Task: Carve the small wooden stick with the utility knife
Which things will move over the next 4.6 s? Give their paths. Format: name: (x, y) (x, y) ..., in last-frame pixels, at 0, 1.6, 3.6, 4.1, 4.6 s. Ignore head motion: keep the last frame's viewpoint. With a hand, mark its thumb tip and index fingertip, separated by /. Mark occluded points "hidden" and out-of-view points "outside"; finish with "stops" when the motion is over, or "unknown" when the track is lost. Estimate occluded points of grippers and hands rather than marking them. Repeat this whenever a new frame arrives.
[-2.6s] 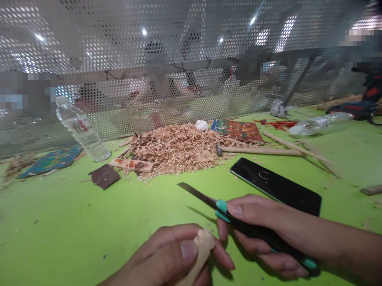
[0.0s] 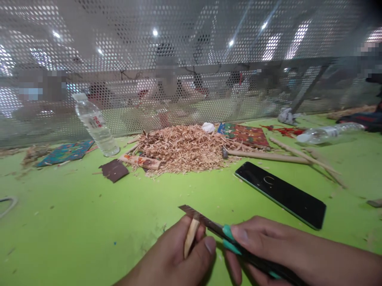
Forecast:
small carved wooden stick: (190, 239) (193, 244) stops
black and teal utility knife: (244, 250) (239, 248) hidden (238, 250) (246, 241)
left hand: (229, 236)/(221, 243) (221, 237)/(216, 247) (221, 252)/(214, 245) (229, 252)/(229, 240) (237, 261)/(218, 247)
right hand: (218, 228)/(234, 279) (214, 258)/(227, 262) unknown

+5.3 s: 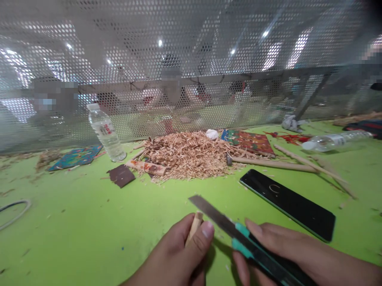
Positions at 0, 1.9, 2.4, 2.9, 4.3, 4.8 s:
small carved wooden stick: (193, 232) (201, 246) (199, 246) (200, 247) (200, 247) (202, 251)
black and teal utility knife: (254, 248) hidden (242, 248) (240, 249) (236, 246) (254, 259)
left hand: (215, 220)/(216, 245) (222, 235)/(220, 249) (224, 234)/(223, 250) (221, 232)/(219, 248) (219, 231)/(219, 241) (224, 237)/(226, 249)

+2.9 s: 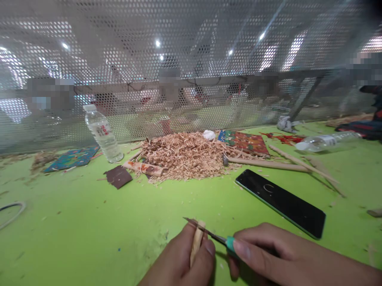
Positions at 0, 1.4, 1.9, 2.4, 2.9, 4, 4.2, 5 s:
small carved wooden stick: (196, 246) (196, 247) (198, 251) (198, 231) (184, 221) (174, 253) (171, 256) (189, 274)
black and teal utility knife: (233, 247) (230, 245) (248, 257) (249, 222) (251, 245) (248, 230) (248, 232) (248, 228)
left hand: (216, 231)/(214, 248) (214, 231)/(214, 241) (219, 236)/(220, 248) (212, 222)/(212, 251) (202, 207)/(199, 236) (184, 202)/(222, 230) (186, 207)/(222, 240) (197, 218)/(201, 183)
right hand: (218, 239)/(235, 277) (216, 240)/(231, 276) (224, 230)/outside (228, 197)/(225, 224) (225, 214)/(227, 258) (224, 200)/(230, 231) (224, 200)/(234, 235) (223, 198)/(228, 230)

